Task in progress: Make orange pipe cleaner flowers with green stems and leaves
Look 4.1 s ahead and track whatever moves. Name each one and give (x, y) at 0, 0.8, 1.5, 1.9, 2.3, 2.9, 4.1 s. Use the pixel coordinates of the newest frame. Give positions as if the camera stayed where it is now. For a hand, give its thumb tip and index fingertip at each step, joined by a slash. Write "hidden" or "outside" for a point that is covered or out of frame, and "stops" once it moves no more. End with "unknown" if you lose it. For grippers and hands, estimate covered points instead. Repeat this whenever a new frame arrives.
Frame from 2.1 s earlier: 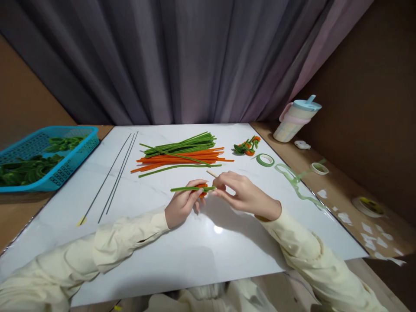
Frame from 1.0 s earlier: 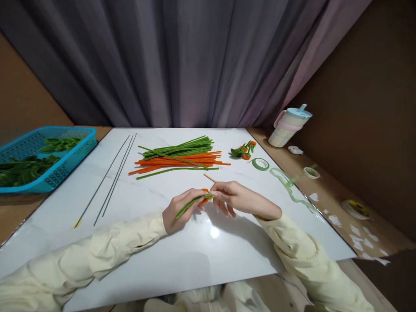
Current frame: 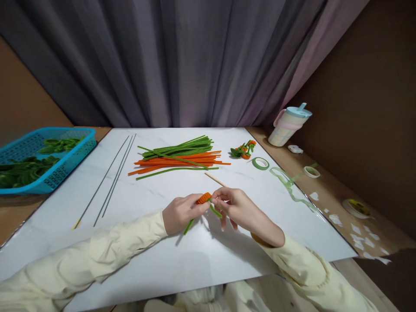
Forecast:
orange pipe cleaner flower with green stem: (205, 200) (205, 202) (206, 203) (206, 211) (206, 200) (210, 207) (213, 208)
left hand: (198, 209)/(212, 205) (201, 203)/(207, 201) (207, 194)/(207, 201) (216, 200)/(206, 209) (202, 198)/(208, 202) (204, 210)/(211, 211) (206, 206)/(213, 204)
right hand: (211, 201)/(212, 205) (215, 199)/(214, 206) (221, 203)/(212, 210) (215, 223)/(220, 233) (220, 192)/(220, 206) (215, 205)/(216, 215) (224, 206)/(220, 210)

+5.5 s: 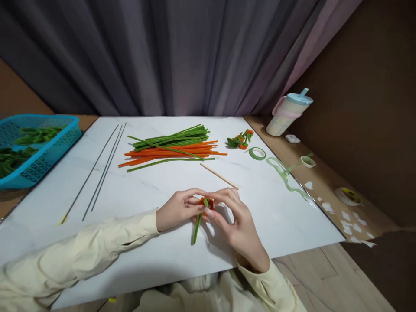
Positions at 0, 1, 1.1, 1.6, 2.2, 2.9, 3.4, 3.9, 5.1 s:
orange pipe cleaner flower with green stem: (206, 205) (203, 208) (203, 209) (206, 206) (205, 198) (205, 198) (206, 200) (205, 192) (202, 210)
left hand: (209, 208)/(211, 199) (211, 211)/(209, 207) (211, 211)/(208, 207) (209, 205)/(210, 201) (207, 200)/(205, 194) (206, 197)/(205, 194) (205, 201)/(207, 197) (207, 199)/(209, 187) (210, 212)/(210, 215)
right hand: (210, 208)/(203, 198) (220, 206)/(223, 197) (221, 208)/(223, 199) (226, 200)/(229, 192) (208, 207)/(214, 213) (209, 210)/(206, 212) (207, 210)/(207, 208) (209, 206)/(206, 202) (213, 212)/(213, 216)

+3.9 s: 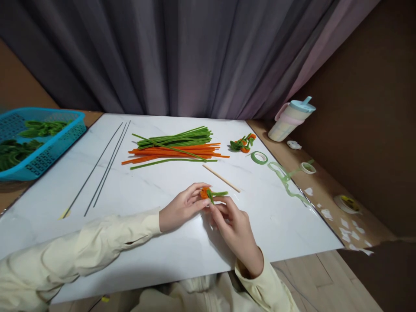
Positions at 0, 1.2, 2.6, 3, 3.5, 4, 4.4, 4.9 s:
orange pipe cleaner flower with green stem: (207, 193) (205, 210) (202, 209) (205, 209) (205, 206) (204, 202) (205, 197) (206, 191)
left hand: (210, 200)/(212, 188) (213, 213)/(212, 216) (213, 212)/(205, 211) (208, 213)/(208, 215) (209, 212)/(211, 210) (208, 192)/(210, 198) (207, 189)/(207, 190) (205, 187)/(202, 183)
right hand: (211, 207)/(209, 203) (216, 213)/(215, 217) (209, 215)/(215, 216) (226, 210)/(217, 215) (218, 205)/(212, 211) (218, 195)/(214, 201) (213, 193)/(213, 198) (203, 200)/(215, 214)

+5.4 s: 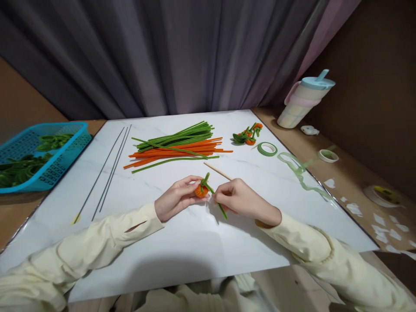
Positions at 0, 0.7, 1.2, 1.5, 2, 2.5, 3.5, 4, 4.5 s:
orange pipe cleaner flower with green stem: (203, 189) (204, 195) (206, 196) (206, 197) (201, 191) (187, 169) stops
thin wooden stick: (222, 174) (222, 174) (222, 174) (222, 174) (220, 173) (225, 181) (208, 179) (209, 180) (211, 178)
left hand: (201, 183)/(204, 181) (204, 187)/(207, 187) (207, 189)/(208, 192) (208, 191)/(209, 192) (201, 183)/(201, 185) (184, 165)/(186, 164) (181, 165)/(184, 160) (182, 165)/(185, 159) (184, 165)/(188, 160)
right hand: (217, 198)/(219, 209) (211, 193)/(222, 201) (213, 196)/(213, 197) (216, 197)/(213, 198) (219, 166)/(220, 164) (207, 172)/(209, 169) (189, 173)/(181, 174) (191, 171)/(186, 174) (195, 169)/(190, 175)

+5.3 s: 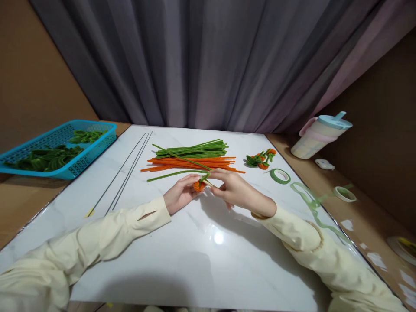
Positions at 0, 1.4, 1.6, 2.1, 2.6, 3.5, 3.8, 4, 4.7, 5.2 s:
thin wooden stick: (224, 195) (224, 199) (224, 199) (225, 201) (226, 199) (226, 196) (228, 188) (233, 202) (229, 201) (221, 199)
right hand: (209, 187)/(203, 182) (207, 188)/(207, 198) (209, 189)/(208, 199) (212, 190)/(209, 201) (210, 190)/(208, 199) (210, 185)/(206, 187) (213, 181)/(206, 185) (209, 187)/(201, 187) (207, 185)/(210, 197) (212, 190)/(212, 196)

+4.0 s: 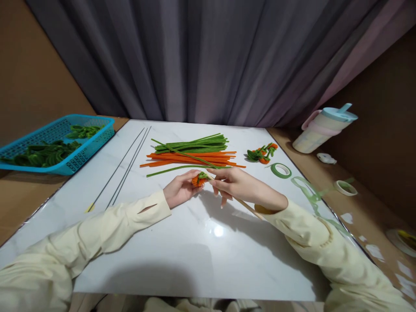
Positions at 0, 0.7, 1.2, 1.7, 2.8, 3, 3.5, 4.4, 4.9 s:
thin wooden stick: (234, 197) (230, 196) (222, 193) (219, 185) (230, 198) (229, 200) (234, 178) (230, 186) (233, 186)
right hand: (210, 182)/(202, 182) (207, 180)/(211, 192) (213, 184)/(213, 191) (212, 182)/(202, 178) (210, 181)/(200, 182) (211, 182)/(202, 187) (214, 170)/(212, 173) (208, 177)/(206, 183) (210, 175)/(208, 173)

